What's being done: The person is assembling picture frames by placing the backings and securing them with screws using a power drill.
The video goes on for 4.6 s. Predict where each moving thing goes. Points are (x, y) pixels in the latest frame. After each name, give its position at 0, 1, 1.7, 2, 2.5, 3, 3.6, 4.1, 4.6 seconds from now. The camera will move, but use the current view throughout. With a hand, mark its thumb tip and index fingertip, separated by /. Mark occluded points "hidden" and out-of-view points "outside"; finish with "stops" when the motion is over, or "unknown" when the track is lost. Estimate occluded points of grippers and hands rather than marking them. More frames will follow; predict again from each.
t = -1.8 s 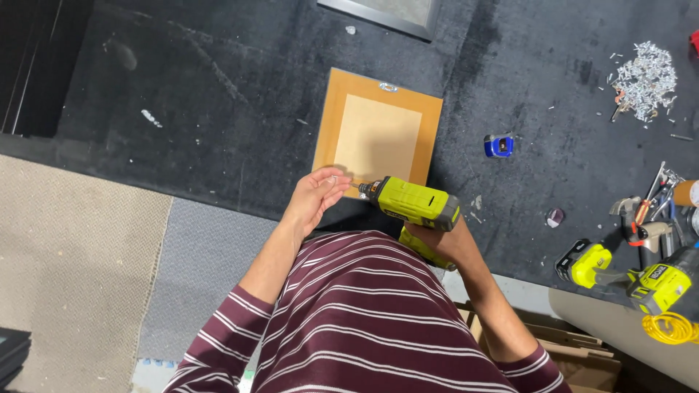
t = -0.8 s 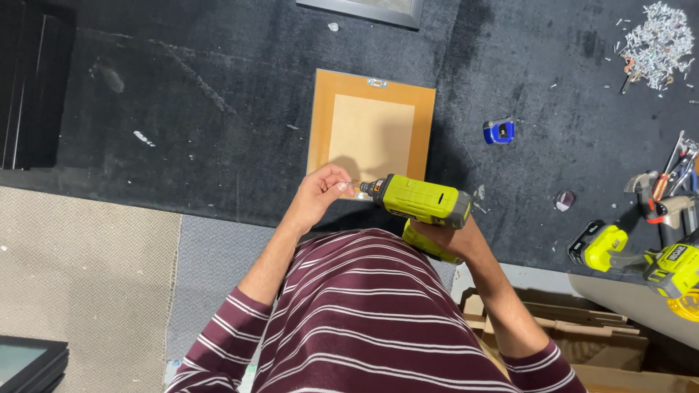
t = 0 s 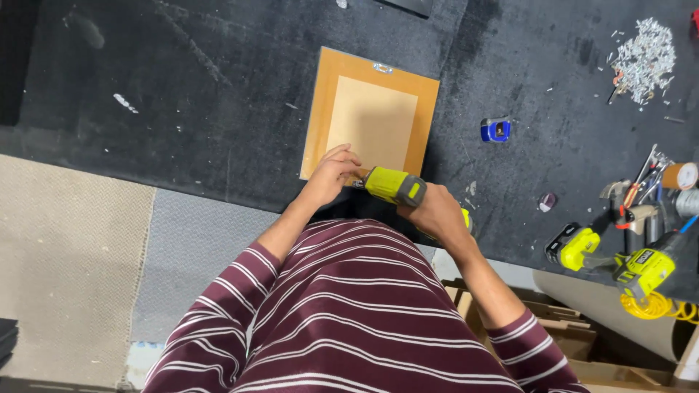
lime green cordless impact driver: (400, 190) (391, 189) (390, 190) (388, 191) (383, 190) (378, 191) (379, 191) (379, 189) (388, 170)
left hand: (349, 176)/(361, 176) (354, 172)/(364, 177) (350, 173)/(362, 181) (354, 175)/(363, 180) (364, 175)/(367, 171) (366, 173)/(368, 168) (354, 175)/(363, 170) (360, 175)/(365, 168) (326, 195)/(330, 177)
right hand: (392, 210)/(410, 201) (381, 208)/(404, 197) (379, 209)/(403, 196) (378, 209)/(402, 195) (377, 211)/(400, 197) (378, 211)/(399, 197) (380, 209)/(401, 194) (382, 208)/(403, 190) (398, 190)/(399, 162)

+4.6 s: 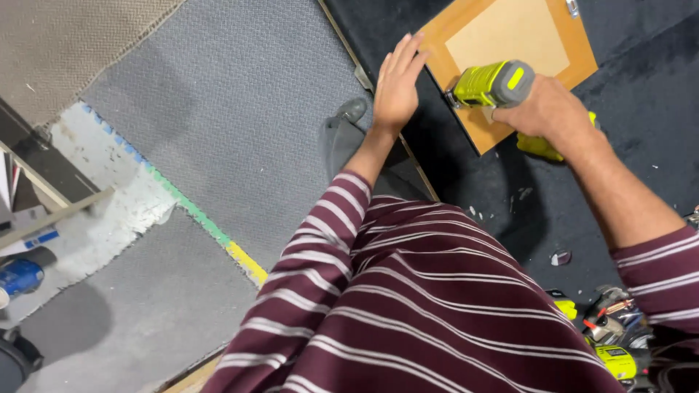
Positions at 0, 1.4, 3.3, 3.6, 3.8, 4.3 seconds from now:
lime green cordless impact driver: (498, 90) (628, 267) hidden hidden hidden hidden
black picture frame with brown backing: (508, 46) (499, 47) outside outside outside outside
left hand: (412, 71)/(433, 55) (441, 94)/(454, 87) outside outside outside unknown
right hand: (493, 115)/(512, 93) (558, 222)/(564, 217) unknown

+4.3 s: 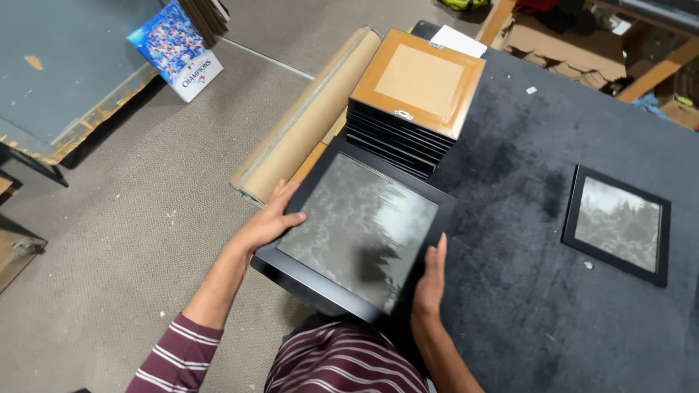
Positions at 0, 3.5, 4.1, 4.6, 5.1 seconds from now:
black picture frame with brown backing: (356, 231) (381, 258) stops
black picture frame with brown backing: (617, 224) (609, 341) outside (627, 370) (627, 370)
right hand: (435, 251)/(448, 236) (549, 370)/(548, 375) outside outside outside

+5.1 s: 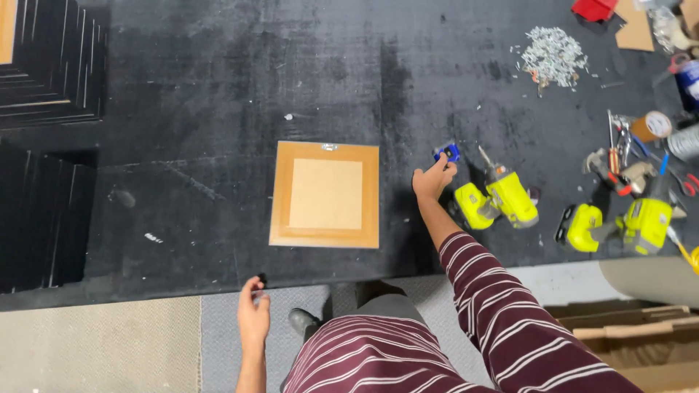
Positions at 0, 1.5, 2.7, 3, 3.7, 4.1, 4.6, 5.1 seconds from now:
blue tape measure: (447, 154) (254, 274) (239, 249) (244, 249) (269, 266) (349, 235) (475, 151) hidden
left hand: (265, 297)/(259, 278) (286, 256)/(291, 268) (279, 246)/(281, 255) (277, 247)/(282, 253) (287, 272)/(286, 282) (345, 260)/(336, 268) (433, 165)/(433, 159) (460, 113)/(466, 109)
right hand: (422, 171)/(440, 155) (281, 268)/(280, 271) (342, 235)/(344, 239) (342, 234)/(344, 240) (356, 262)/(351, 270) (501, 271)/(489, 266) (587, 148)/(577, 146) (505, 139)/(514, 134)

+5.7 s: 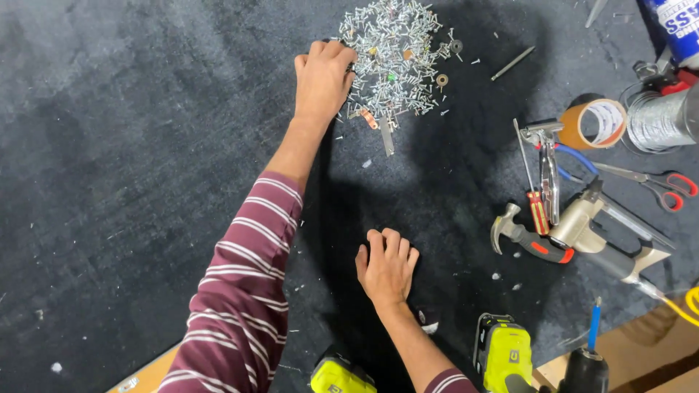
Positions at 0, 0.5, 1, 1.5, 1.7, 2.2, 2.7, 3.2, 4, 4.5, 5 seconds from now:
left hand: (345, 73)/(352, 63) (321, 83)/(342, 81) (347, 87)/(373, 73) (343, 78)/(365, 63) (371, 79)/(371, 63) (360, 85)/(373, 73) (360, 87)/(365, 71) (362, 134)/(363, 137) (314, 313)/(324, 309) (312, 296)/(322, 291) (303, 297)/(314, 291)
right hand: (364, 248)/(371, 239) (366, 249)/(371, 240) (366, 249)/(372, 241) (367, 250)/(372, 242) (367, 249)/(373, 242) (366, 249)/(372, 242) (367, 249)/(372, 244) (371, 245)/(376, 233) (398, 102)/(400, 103) (417, 89)/(415, 85) (424, 87)/(427, 76)

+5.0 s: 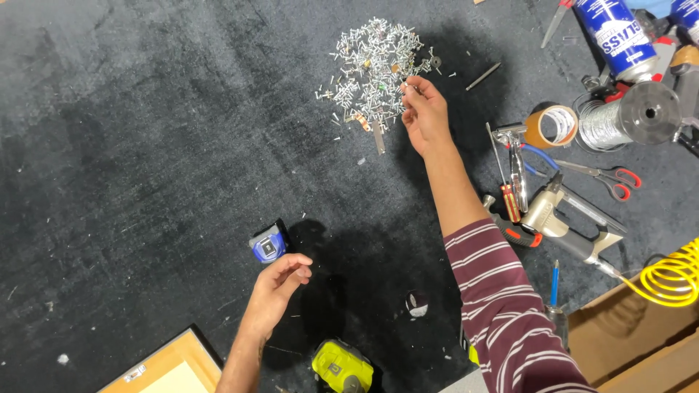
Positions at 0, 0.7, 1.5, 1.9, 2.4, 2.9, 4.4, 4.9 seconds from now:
left hand: (303, 271)/(312, 265) (331, 269)/(334, 284) (333, 250)/(329, 285) stops
right hand: (405, 90)/(407, 81) (413, 98)/(406, 99) (400, 110)/(399, 101) (394, 98)/(396, 101) (401, 102)/(398, 103) (399, 95)/(396, 102) (388, 108)/(381, 110) (383, 110)/(380, 111)

